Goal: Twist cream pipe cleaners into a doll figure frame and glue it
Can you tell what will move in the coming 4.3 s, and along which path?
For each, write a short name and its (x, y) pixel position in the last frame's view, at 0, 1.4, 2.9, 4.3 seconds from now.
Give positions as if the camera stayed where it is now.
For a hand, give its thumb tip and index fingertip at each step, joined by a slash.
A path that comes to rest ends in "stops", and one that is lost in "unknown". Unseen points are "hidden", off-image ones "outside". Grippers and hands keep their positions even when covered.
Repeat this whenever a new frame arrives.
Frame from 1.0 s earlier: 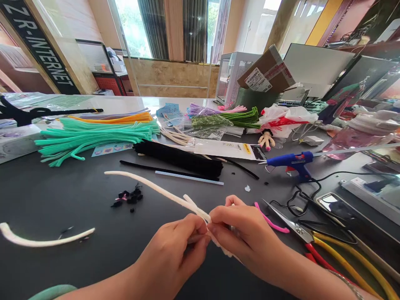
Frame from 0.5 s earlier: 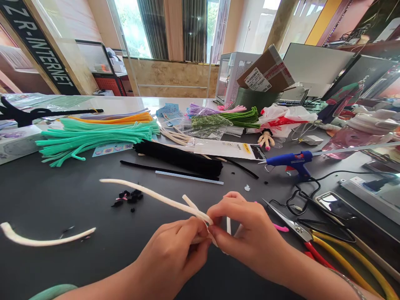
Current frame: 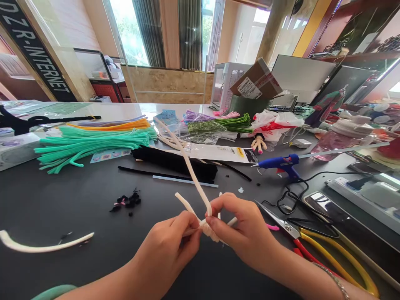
cream pipe cleaner doll frame: (208, 225) (184, 197) (186, 198) (184, 195)
left hand: (193, 229)/(193, 240) (188, 200)/(189, 212) (187, 203)/(183, 213) (186, 199)/(185, 211)
right hand: (210, 220)/(210, 225) (215, 248)/(200, 266) (225, 209)/(220, 214) (210, 222)/(201, 214)

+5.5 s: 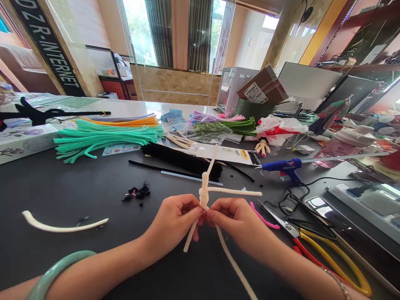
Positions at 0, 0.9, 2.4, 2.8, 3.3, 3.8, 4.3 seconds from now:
left hand: (205, 209)/(203, 221) (207, 213)/(202, 216) (221, 224)/(213, 217) (217, 214)/(211, 218) (215, 216)/(212, 220) (211, 219)/(215, 221) (212, 212)/(206, 218)
right hand: (205, 215)/(206, 225) (205, 214)/(205, 227) (201, 223)/(213, 216) (198, 229)/(215, 222) (202, 214)/(218, 224) (201, 224)/(209, 225) (209, 223)/(222, 217)

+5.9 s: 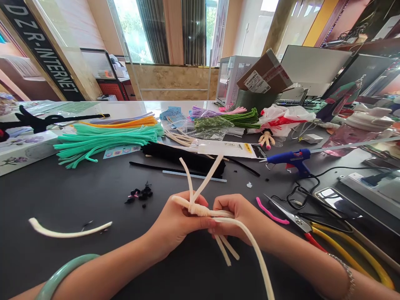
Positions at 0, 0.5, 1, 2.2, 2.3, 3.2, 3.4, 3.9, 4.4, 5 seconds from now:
cream pipe cleaner doll frame: (201, 211) (198, 205) (195, 201) (206, 197) (206, 198) (207, 205) (207, 201) (203, 198) (201, 202) (201, 210)
left hand: (220, 227)/(205, 210) (215, 212)/(203, 200) (208, 205)/(201, 198) (220, 291)/(221, 285) outside/(214, 291) (217, 210)/(214, 220) (215, 205)/(213, 213) (202, 198)/(204, 210) (193, 204)/(194, 215) (193, 214)/(191, 224)
right hand: (204, 233)/(220, 224) (213, 211)/(209, 215) (226, 226)/(215, 219) (218, 193)/(217, 198) (217, 195)/(217, 199) (216, 201)/(209, 209) (215, 205)/(208, 208) (211, 214)/(202, 213) (212, 220)/(211, 228) (213, 213)/(209, 224)

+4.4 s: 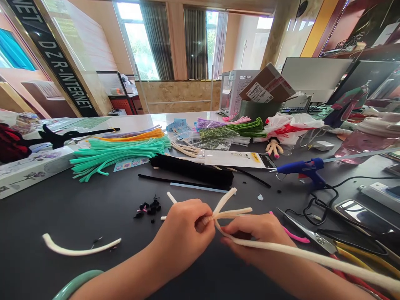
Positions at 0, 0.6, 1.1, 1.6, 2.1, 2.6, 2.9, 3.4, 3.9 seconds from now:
cream pipe cleaner doll frame: (213, 217) (214, 227) (218, 225) (222, 230) (224, 235) (227, 245) (230, 243) (221, 227) (215, 221)
left hand: (205, 220)/(207, 233) (205, 231)/(204, 243) (219, 229)/(220, 238) (225, 234)/(219, 244) (232, 241)/(222, 244) (240, 258)/(226, 256) (243, 257)/(232, 257) (230, 235)/(226, 241) (213, 223)/(216, 232)
right hand: (226, 238)/(225, 247) (228, 232)/(223, 243) (229, 226)/(226, 233) (226, 227)/(227, 229) (238, 226)/(238, 220) (241, 242)/(248, 234) (235, 240)/(244, 234) (229, 233)/(223, 240) (229, 239)/(220, 246)

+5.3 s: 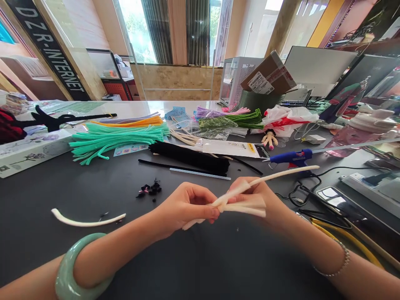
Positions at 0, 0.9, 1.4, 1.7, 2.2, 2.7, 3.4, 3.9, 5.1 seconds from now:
cream pipe cleaner doll frame: (218, 206) (209, 198) (215, 209) (216, 207) (211, 195) (210, 201) (217, 209) (210, 198) (209, 193)
left hand: (222, 216)/(222, 216) (205, 201)/(206, 211) (212, 216)/(214, 224) (217, 216)/(215, 215) (215, 200)/(210, 203) (201, 202)/(205, 210) (218, 219)/(218, 218) (213, 199)/(211, 208) (214, 194)/(211, 200)
right hand: (226, 204)/(230, 201) (217, 216)/(214, 223) (226, 203)/(222, 211) (226, 201)/(229, 200) (218, 208)/(218, 215) (227, 212)/(215, 221) (225, 206)/(221, 213) (218, 216)/(212, 223) (217, 202)/(213, 217)

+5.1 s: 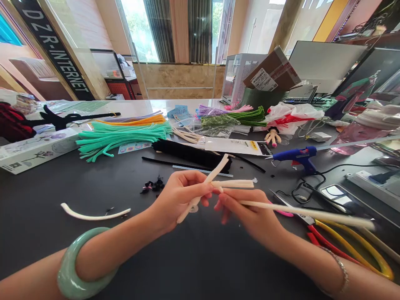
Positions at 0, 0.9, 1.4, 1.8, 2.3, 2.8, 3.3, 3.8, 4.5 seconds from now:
cream pipe cleaner doll frame: (211, 187) (219, 213) (225, 206) (224, 203) (214, 189) (210, 193) (218, 205) (210, 185) (211, 200)
left hand: (217, 189)/(213, 194) (218, 218)/(215, 222) (231, 214)/(224, 215) (235, 211)/(229, 214) (221, 190)/(219, 197) (211, 193)/(204, 204) (224, 211)/(218, 211) (219, 182)/(215, 190) (211, 203)/(202, 214)
right hand: (220, 196)/(216, 211) (228, 205)/(228, 211) (224, 200)/(225, 204) (224, 194)/(223, 200) (217, 202)/(219, 208) (227, 202)/(222, 206) (230, 194)/(232, 200) (219, 199)/(220, 207) (228, 199)/(227, 206)

